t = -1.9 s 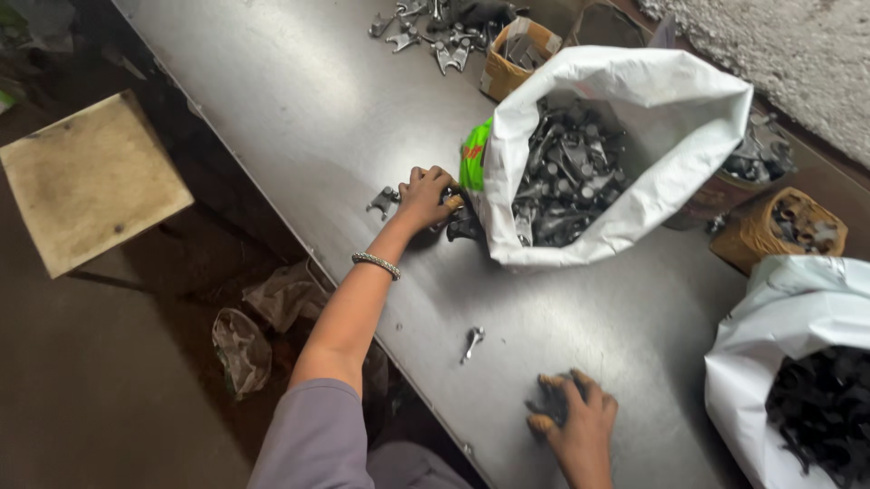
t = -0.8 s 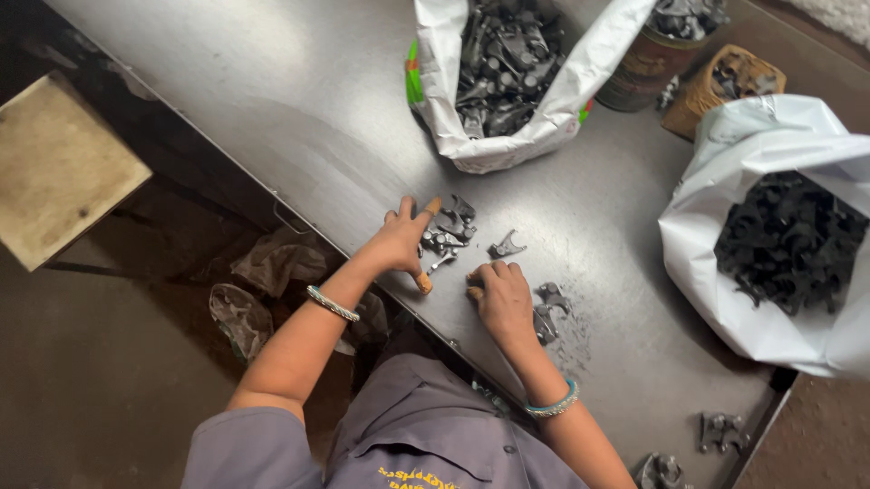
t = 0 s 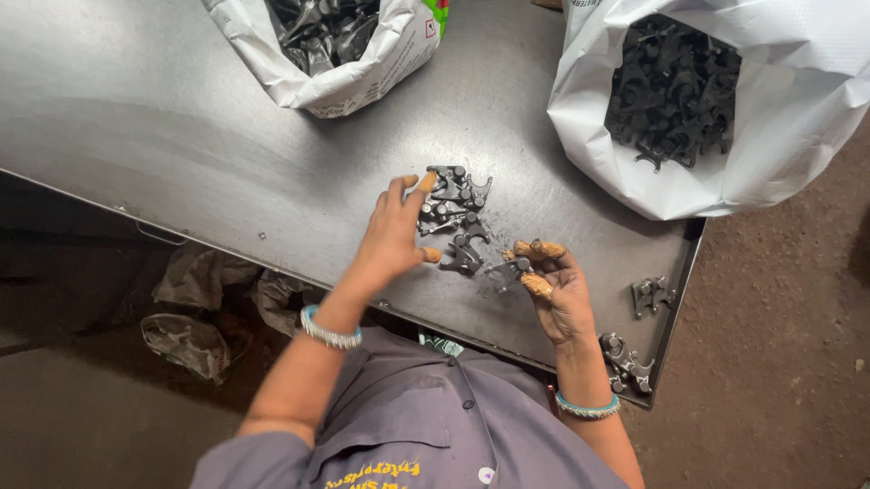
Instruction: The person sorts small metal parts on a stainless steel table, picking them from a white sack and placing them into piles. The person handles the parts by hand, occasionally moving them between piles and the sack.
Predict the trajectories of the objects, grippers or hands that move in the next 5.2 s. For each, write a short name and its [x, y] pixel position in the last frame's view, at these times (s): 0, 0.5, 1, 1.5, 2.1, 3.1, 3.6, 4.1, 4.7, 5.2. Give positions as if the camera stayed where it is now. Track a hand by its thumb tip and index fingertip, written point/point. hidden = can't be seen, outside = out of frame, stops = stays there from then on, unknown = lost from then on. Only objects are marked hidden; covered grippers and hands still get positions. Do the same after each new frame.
dark metal shift fork: [508, 273] [480, 257] [522, 287] hidden hidden hidden hidden hidden hidden hidden
dark metal shift fork: [462, 258] [462, 258] [462, 258] [461, 261] [487, 269] [472, 269] [509, 269] [509, 270] [573, 287] [550, 280]
dark metal shift fork: hidden hidden [295, 250] [295, 250] [295, 250] [295, 250] [295, 250] [295, 250] [294, 234] [431, 230]
dark metal shift fork: hidden hidden [398, 213] [398, 213] [398, 213] [414, 225] [432, 224] [432, 224] [432, 224] hidden
left hand: [438, 258]/[427, 179] [463, 266]/[469, 262] [445, 267]/[431, 254] [436, 252]/[426, 236] [479, 263]/[483, 246] [422, 255]/[417, 212] [445, 281]/[446, 244] [318, 261]/[292, 208] [311, 251]/[292, 217] [444, 271]/[430, 212]
right hand: [529, 281]/[538, 250] [501, 268]/[492, 253] [527, 285]/[513, 270] [467, 278]/[476, 251] [509, 273]/[494, 264] [479, 285]/[485, 247] [533, 277]/[514, 258] [513, 291]/[539, 252] [557, 307]/[595, 278] [546, 301]/[574, 269]

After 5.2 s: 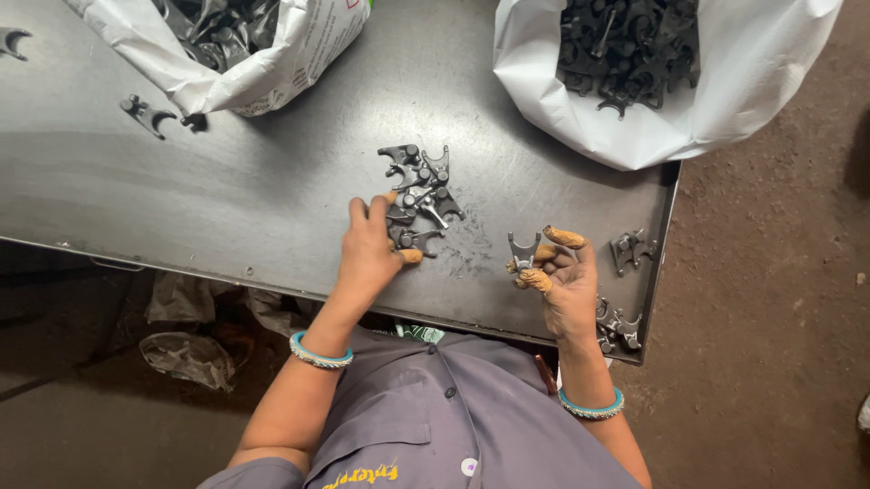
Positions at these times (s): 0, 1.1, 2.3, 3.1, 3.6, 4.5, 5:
dark metal shift fork: [523, 253] [504, 257] hidden hidden hidden hidden hidden
dark metal shift fork: [147, 115] [147, 115] [306, 160] [363, 195] [363, 195] [363, 195] hidden
dark metal shift fork: [194, 121] [194, 121] [254, 150] [274, 155] [274, 155] [340, 208] hidden
dark metal shift fork: [11, 43] [11, 43] [11, 43] [131, 54] [214, 116] [313, 212] hidden
dark metal shift fork: hidden hidden hidden [328, 252] [328, 252] [334, 245] [387, 228]
dark metal shift fork: hidden hidden [499, 237] [519, 241] [492, 236] [499, 248] [517, 260]
left hand: [420, 257]/[395, 198] [429, 252]/[405, 200] [276, 150]/[271, 134] outside [207, 104]/[204, 87] [347, 266]/[315, 191] [398, 253]/[366, 173]
right hand: [527, 273]/[552, 235] [522, 244]/[500, 235] [500, 268]/[492, 228] [511, 257]/[514, 222] [475, 250]/[478, 220] [508, 254]/[513, 241] [543, 253]/[527, 250]

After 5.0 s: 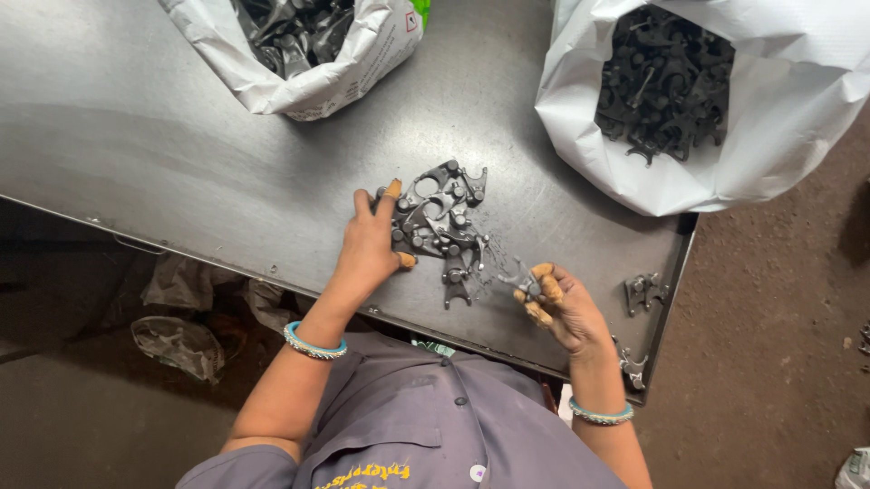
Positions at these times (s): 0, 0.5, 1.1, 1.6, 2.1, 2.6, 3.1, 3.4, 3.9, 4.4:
dark metal shift fork: [457, 283] [457, 283] [457, 283] [457, 283] [457, 283] [457, 283] [457, 283] [457, 283] [457, 283] [475, 283]
dark metal shift fork: [478, 253] [476, 254] [507, 304] [523, 291] [538, 278] hidden hidden hidden hidden hidden
dark metal shift fork: hidden hidden hidden hidden [460, 243] [470, 249] [495, 269] [521, 262] hidden hidden
left hand: [413, 264]/[393, 185] [408, 263]/[392, 185] [400, 258]/[389, 199] [402, 260]/[392, 192] [408, 262]/[393, 187] [394, 255]/[389, 198] [395, 255]/[390, 194] [407, 261]/[392, 186] [406, 262]/[392, 188] [400, 256]/[391, 192]
right hand: [551, 280]/[535, 276] [481, 278]/[473, 235] [507, 316]/[517, 273] [529, 289]/[528, 266] [551, 255]/[544, 237] [475, 269]/[475, 249] [488, 286]/[511, 264] [543, 264]/[532, 259] [614, 223]/[611, 202] [458, 294]/[481, 267]

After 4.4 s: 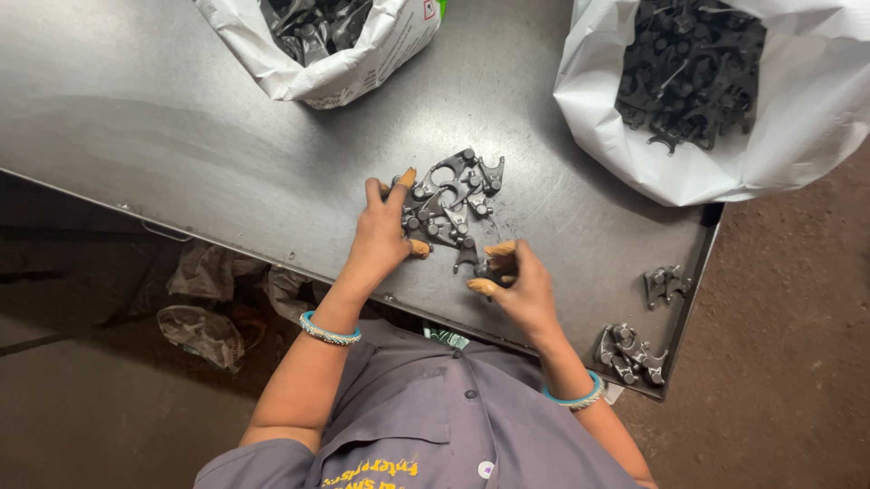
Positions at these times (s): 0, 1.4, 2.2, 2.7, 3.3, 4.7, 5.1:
dark metal shift fork: [466, 254] [509, 252] [485, 271] hidden hidden hidden hidden
dark metal shift fork: hidden hidden hidden hidden hidden [484, 211] [498, 243]
dark metal shift fork: hidden hidden hidden hidden [510, 256] [485, 255] [485, 255]
left hand: [415, 244]/[407, 180] [435, 252]/[409, 176] [467, 275]/[469, 261] [440, 264]/[420, 221] [458, 259]/[456, 230] [242, 135]/[150, 101] [225, 122]/[163, 98]
right hand: [473, 283]/[496, 255] [526, 253]/[525, 221] [492, 285]/[488, 272] [477, 257]/[488, 223] [501, 267]/[499, 250] [480, 233]/[488, 203] [489, 258]/[512, 238]

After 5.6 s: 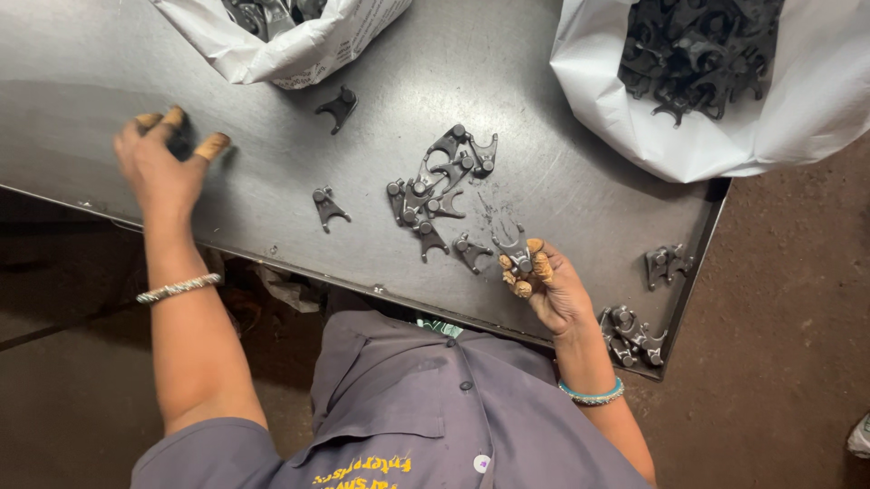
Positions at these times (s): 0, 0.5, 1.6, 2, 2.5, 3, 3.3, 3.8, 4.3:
dark metal shift fork: [515, 253] [525, 210] hidden hidden hidden hidden hidden hidden hidden
dark metal shift fork: [337, 107] [337, 107] [337, 107] [337, 107] [337, 107] [352, 116] [400, 172] stops
shiny metal shift fork: [177, 136] [302, 211] hidden hidden hidden hidden hidden hidden hidden
dark metal shift fork: [472, 253] [472, 253] [472, 253] [472, 253] [472, 253] [482, 264] [503, 262] [486, 258] [496, 260]
dark metal shift fork: hidden hidden [518, 245] [498, 254] hidden hidden hidden hidden hidden
left hand: [229, 142]/[175, 114] [359, 246]/[322, 187] [459, 252]/[449, 212] [472, 259]/[475, 242] [396, 181]/[368, 131] [382, 162]/[351, 103] [417, 189]/[415, 144] [472, 252]/[473, 247] [460, 242]/[453, 228]
right hand: [538, 256]/[522, 249] [498, 218]/[512, 181] [537, 251]/[529, 219] [513, 267]/[507, 238] [617, 198]/[631, 172] [480, 272]/[487, 244] [530, 259]/[532, 226] [513, 253]/[511, 232] [520, 257]/[521, 243]

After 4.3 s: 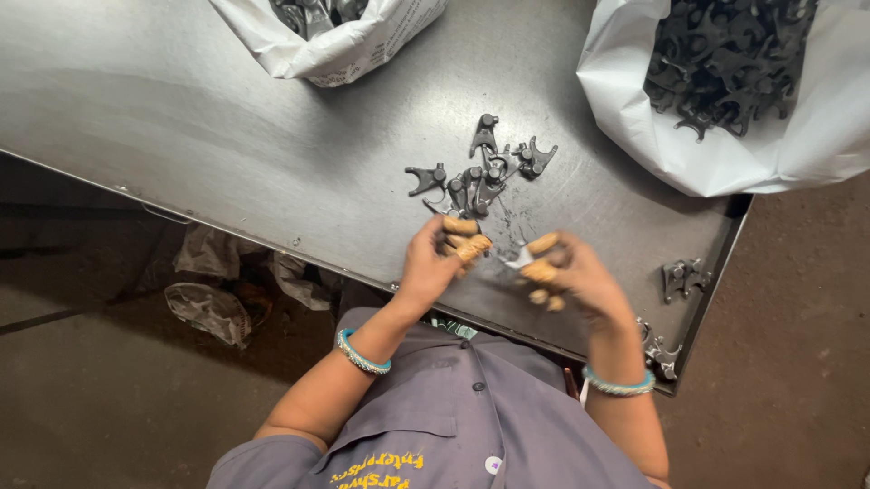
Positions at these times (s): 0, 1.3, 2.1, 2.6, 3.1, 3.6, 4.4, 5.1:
dark metal shift fork: [427, 178] [425, 180] [419, 181] [481, 242] [498, 253] [540, 210] hidden hidden
dark metal shift fork: [473, 237] [473, 237] [473, 237] [473, 237] [473, 237] [473, 237] [477, 238] [497, 241]
left hand: [479, 245]/[472, 231] [426, 202]/[419, 164] [424, 187]/[415, 173] [463, 226]/[472, 228] [475, 230]/[483, 242] [447, 215]/[435, 188] [433, 210]/[438, 173] [434, 201]/[424, 172]
right hand: [537, 264]/[538, 251] [518, 260]/[540, 238] [738, 268]/[767, 261] [496, 264]/[507, 221] [514, 263]/[513, 242] [515, 213]/[528, 182] [475, 250]/[479, 231] [500, 247]/[502, 213]

